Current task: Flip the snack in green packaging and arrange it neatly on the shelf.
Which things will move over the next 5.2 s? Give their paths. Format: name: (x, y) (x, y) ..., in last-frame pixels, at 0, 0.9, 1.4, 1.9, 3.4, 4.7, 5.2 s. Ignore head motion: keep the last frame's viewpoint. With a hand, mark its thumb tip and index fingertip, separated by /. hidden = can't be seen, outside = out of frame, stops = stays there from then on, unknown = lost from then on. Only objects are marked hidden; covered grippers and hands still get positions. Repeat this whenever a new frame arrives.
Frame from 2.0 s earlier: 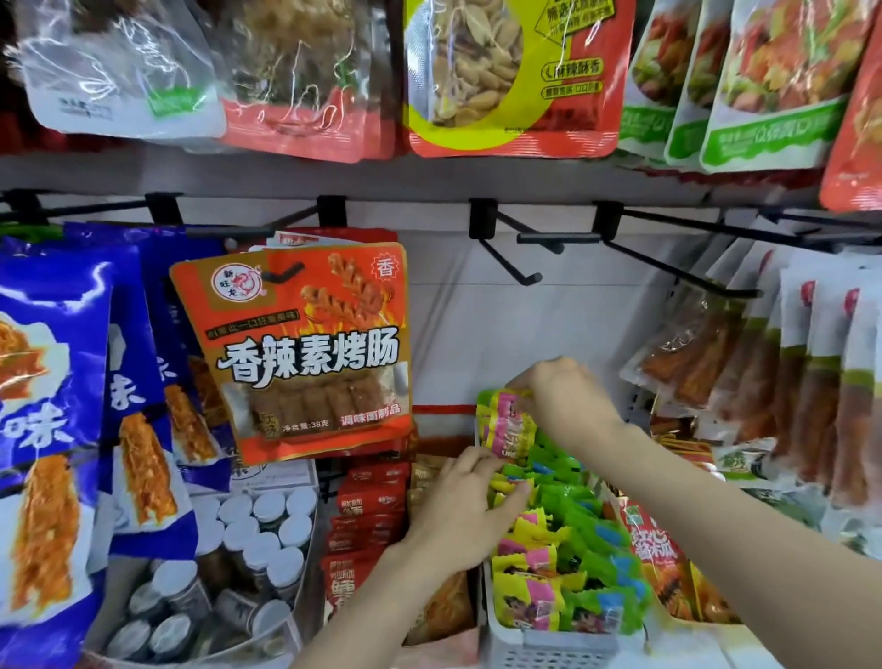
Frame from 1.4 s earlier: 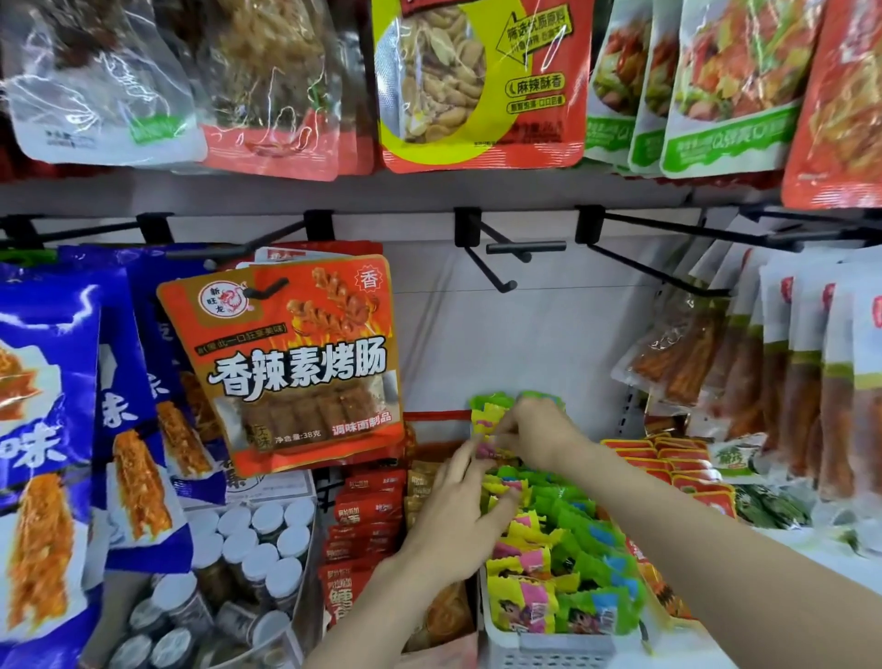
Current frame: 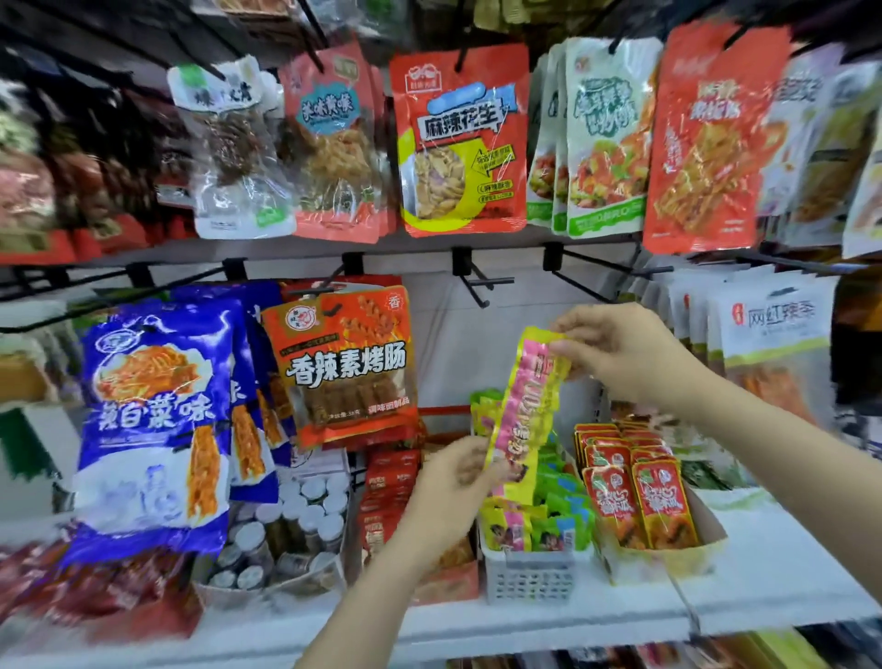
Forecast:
yellow and pink sausage snack packet: (526, 414) (530, 439) (547, 437) (537, 434) (542, 373) (483, 421) hidden
left hand: (507, 469)/(509, 452) (505, 523)/(538, 516) (532, 556)/(500, 483) (516, 542)/(483, 469) (523, 428)/(499, 402) (508, 451)/(491, 436) (509, 449)/(490, 437)
right hand: (551, 347)/(550, 343) (577, 355)/(556, 356) (576, 377)/(568, 333) (571, 377)/(567, 315) (569, 354)/(579, 347) (485, 428)/(483, 425) (488, 415)/(490, 406)

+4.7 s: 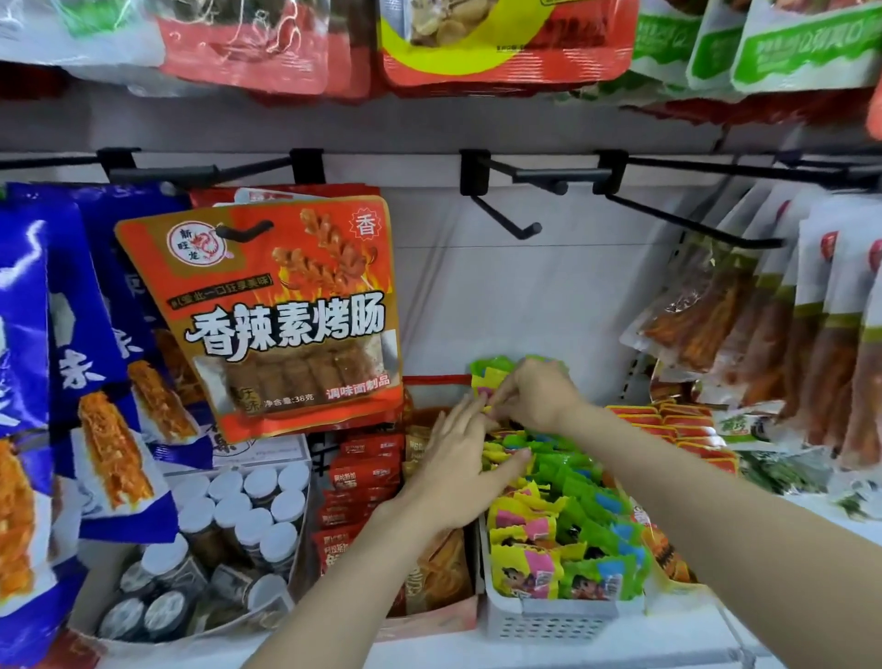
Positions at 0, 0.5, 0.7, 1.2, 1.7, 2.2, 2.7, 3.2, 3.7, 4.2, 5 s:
yellow and pink sausage snack packet: hidden (490, 389) (488, 387) (515, 361) (552, 397) (561, 427) (594, 456) (548, 453) (559, 449) (545, 464) (597, 339)
left hand: (525, 448)/(499, 421) (527, 446)/(498, 422) (526, 443)/(499, 423) (528, 447)/(501, 411) (481, 484)/(504, 477) (425, 510)/(502, 499) (511, 571)/(504, 504) (495, 579)/(435, 468) (503, 591)/(504, 513) (469, 525)/(456, 482) (541, 417)/(512, 366)
right hand: (493, 410)/(489, 405) (496, 391)/(499, 379) (492, 396)/(493, 382) (534, 325)/(552, 322) (640, 301)/(660, 298) (656, 331)/(631, 308) (690, 291)/(631, 293) (630, 361)/(618, 328) (654, 347)/(615, 323) (652, 414)/(614, 376) (639, 326)/(643, 312)

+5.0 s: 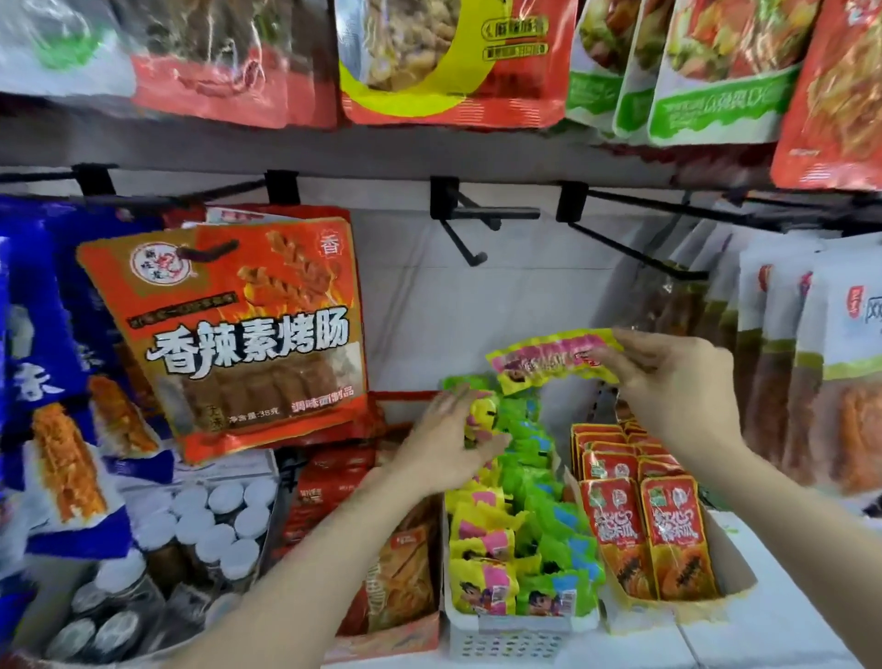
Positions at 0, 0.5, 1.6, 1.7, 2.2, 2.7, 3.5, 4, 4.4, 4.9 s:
yellow and pink sausage snack packet: (557, 360) (516, 380) (461, 406) (463, 407) hidden hidden hidden hidden hidden hidden
yellow and pink sausage snack packet: hidden hidden hidden hidden (469, 404) (479, 371) (530, 453) (529, 486) (537, 486) (528, 505)
left hand: (506, 434)/(481, 384) (496, 453)/(466, 424) (495, 462)/(471, 441) (492, 461)/(473, 437) (491, 463)/(471, 432) (490, 463)/(467, 438) (449, 552)/(458, 543) (432, 585)/(434, 596) (470, 614)/(500, 551) outside/(462, 543)
right hand: (595, 349)/(599, 335) (555, 361)/(556, 350) (464, 410)/(464, 402) (461, 419)/(466, 411) (471, 400)/(478, 384) (510, 338)/(516, 343) (605, 362)/(617, 361) (620, 365)/(617, 371) (627, 340)/(595, 353) (596, 405)/(579, 355)

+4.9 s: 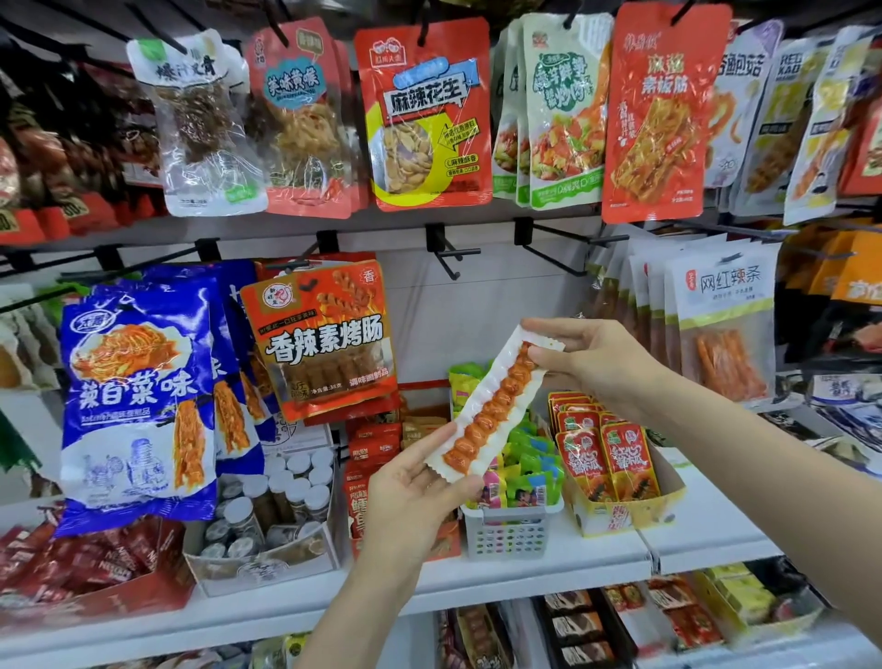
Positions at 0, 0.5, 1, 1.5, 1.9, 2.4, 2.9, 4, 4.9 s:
yellow and pink sausage snack packet: (495, 406) (490, 395) (481, 402) (533, 329) (521, 341) (470, 361) (462, 382) hidden hidden
green and blue sausage snack packet: hidden hidden hidden hidden hidden hidden hidden (462, 378) (510, 391)
left hand: (487, 487)/(460, 428) (438, 425)/(481, 438) (448, 443)/(438, 412) (451, 396)/(447, 387) (493, 386)/(471, 368) (489, 409)/(473, 398) (488, 409)/(471, 398) (483, 407)/(468, 398) (469, 433)/(466, 449)
right hand: (529, 349)/(521, 325) (531, 348)/(515, 328) (527, 365)/(516, 358) (559, 324)/(556, 313) (545, 335)/(543, 327) (480, 345)/(473, 344) (464, 377)/(465, 365) (468, 376)/(463, 373) (542, 322)/(545, 312)

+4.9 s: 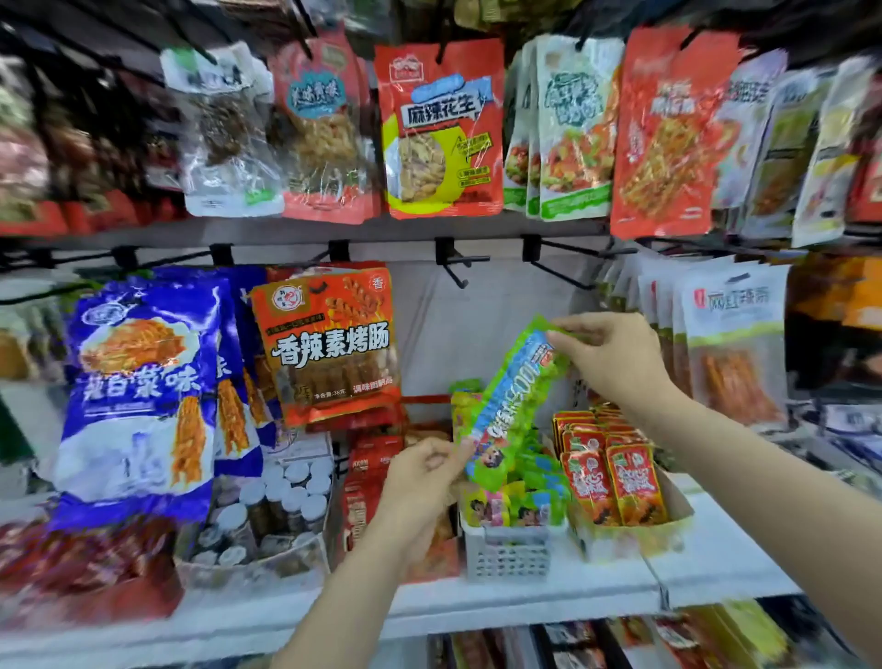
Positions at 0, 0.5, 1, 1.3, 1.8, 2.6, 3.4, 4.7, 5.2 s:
green and blue sausage snack packet: (514, 401) (495, 397) (505, 386) (486, 382) (486, 385) (485, 399) (527, 343) (460, 389) hidden
right hand: (548, 333)/(552, 323) (534, 343)/(534, 333) (539, 329)/(521, 330) (516, 341)/(511, 319) (519, 350)/(515, 341) (519, 361)/(507, 353) (554, 334)/(553, 324) (468, 391)/(463, 390) (466, 394)/(465, 384)

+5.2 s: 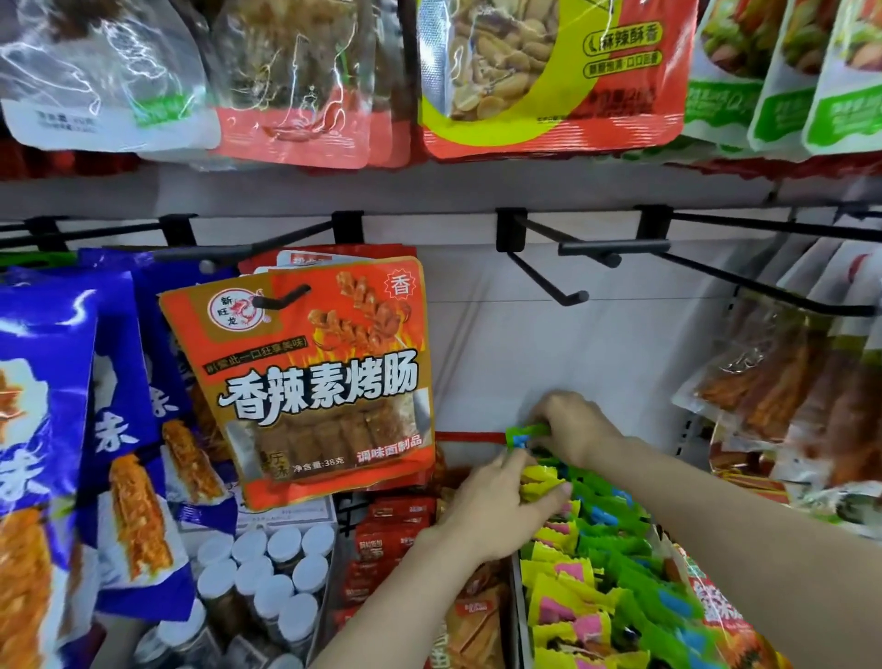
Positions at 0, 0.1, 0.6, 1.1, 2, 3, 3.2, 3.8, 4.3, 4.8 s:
green and blue sausage snack packet: (528, 437) (526, 441) (571, 409) (607, 507) (658, 549) (595, 547) (574, 519) (604, 382) (535, 428) (522, 444)
left hand: (565, 485)/(533, 465) (564, 483)/(530, 461) (542, 473)/(503, 413) (532, 610)/(520, 615) outside/(495, 595) (525, 660)/(505, 593) (514, 597)/(495, 551) (582, 458)/(545, 416) (574, 489)/(536, 454) (566, 488)/(541, 449)
right hand: (527, 438)/(525, 421) (532, 436)/(532, 430) (593, 347)/(595, 339) (691, 400)/(688, 382) (690, 425)/(674, 383) (723, 497)/(653, 419) (666, 477)/(639, 420) (639, 368)/(637, 360) (533, 414)/(526, 394) (528, 437)/(530, 427)

